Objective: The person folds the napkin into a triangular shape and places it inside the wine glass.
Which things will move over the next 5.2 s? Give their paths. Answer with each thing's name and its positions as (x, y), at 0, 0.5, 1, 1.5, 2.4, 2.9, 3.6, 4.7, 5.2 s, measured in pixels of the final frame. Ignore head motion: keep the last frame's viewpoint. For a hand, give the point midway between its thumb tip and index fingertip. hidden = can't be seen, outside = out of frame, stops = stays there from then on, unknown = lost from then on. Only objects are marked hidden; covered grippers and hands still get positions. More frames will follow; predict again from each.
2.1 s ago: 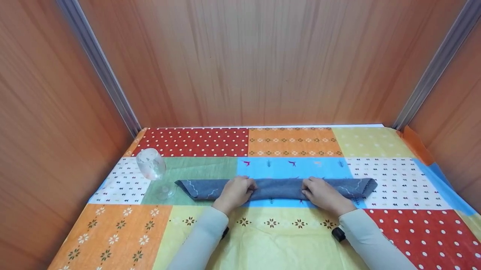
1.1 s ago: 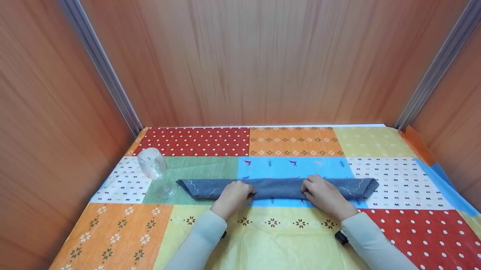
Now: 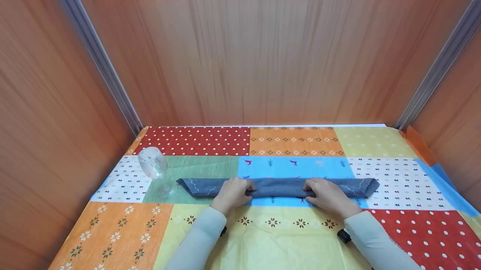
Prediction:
gray-blue cloth napkin: (278, 187) (279, 185) (278, 184) (278, 182) (281, 182) (280, 183) (280, 184) (284, 170) (285, 161)
left hand: (250, 193) (250, 186) (249, 183) (249, 181) (268, 184) (268, 185) (272, 185) (275, 176) (278, 165)
right hand: (301, 196) (300, 187) (300, 184) (298, 183) (296, 181) (280, 184) (283, 186) (285, 175) (285, 166)

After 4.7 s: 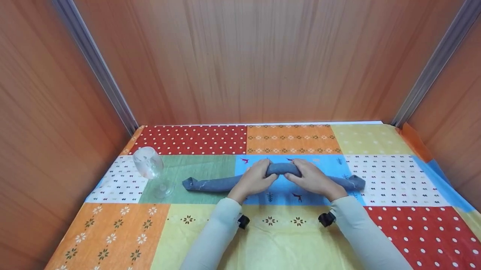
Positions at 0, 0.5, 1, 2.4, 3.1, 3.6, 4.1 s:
gray-blue cloth napkin: (281, 169) (282, 159) (284, 152) (283, 164) (283, 158) (285, 158) (287, 160)
left hand: (272, 174) (275, 164) (280, 154) (288, 158) (282, 154) (285, 155) (286, 157)
right hand: (282, 173) (282, 164) (282, 155) (286, 147) (286, 152) (267, 177) (268, 180)

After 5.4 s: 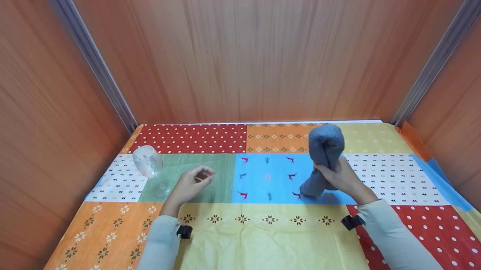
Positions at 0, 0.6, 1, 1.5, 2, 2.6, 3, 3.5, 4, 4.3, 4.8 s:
gray-blue cloth napkin: (325, 153) (347, 152) (357, 152) (360, 152) (359, 152) (357, 153) (357, 154) (355, 154) (354, 154) stops
clear wine glass: (151, 169) (151, 169) (151, 169) (151, 169) (153, 168) (177, 161) (203, 156) (239, 155) (266, 156) (276, 159) (281, 162)
left hand: (210, 176) (171, 183) (155, 179) (153, 176) (156, 175) (179, 168) (205, 164) (240, 164) (265, 168) (274, 170) (279, 172)
right hand: (311, 165) (334, 159) (343, 159) (345, 160) (345, 159) (344, 161) (344, 162) (343, 161) stops

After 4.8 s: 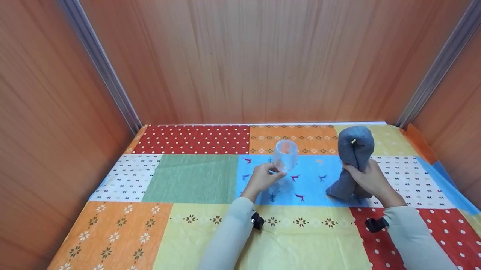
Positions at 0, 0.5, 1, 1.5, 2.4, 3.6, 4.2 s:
gray-blue cloth napkin: (355, 157) (351, 159) (346, 160) (331, 165) (322, 172) (328, 150) (331, 138)
left hand: (282, 173) (278, 173) (268, 154) (294, 158) (307, 166) (295, 153) (302, 152)
right hand: (342, 163) (341, 167) (339, 172) (330, 178) (316, 178) (310, 161) (311, 142)

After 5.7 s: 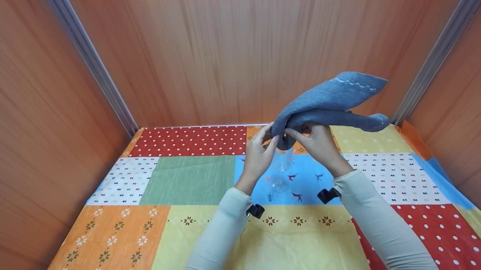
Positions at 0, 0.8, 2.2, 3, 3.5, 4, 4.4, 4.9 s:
gray-blue cloth napkin: (316, 111) (313, 115) (312, 125) (312, 122) (311, 126) (311, 128) (310, 127) (307, 123)
left hand: (275, 130) (275, 135) (274, 142) (279, 130) (275, 138) (275, 140) (281, 129) (277, 132)
right hand: (284, 126) (282, 132) (280, 137) (285, 136) (280, 138) (280, 140) (281, 140) (284, 130)

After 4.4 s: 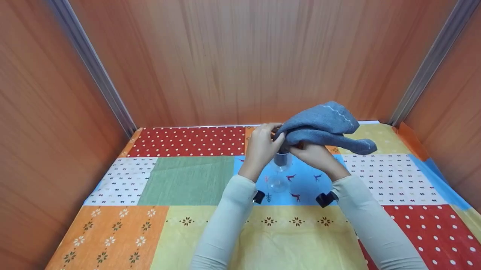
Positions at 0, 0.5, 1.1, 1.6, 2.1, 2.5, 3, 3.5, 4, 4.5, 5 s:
gray-blue cloth napkin: (309, 128) (305, 124) (302, 127) (300, 128) (293, 132) (285, 142) (280, 148) stops
left hand: (280, 130) (276, 133) (273, 142) (273, 133) (267, 133) (263, 136) (262, 148) (262, 152) (264, 157) (266, 144) (270, 141)
right hand: (279, 141) (283, 131) (278, 135) (280, 135) (281, 135) (283, 137) (287, 148) (292, 144) (297, 146) (293, 140) (285, 142)

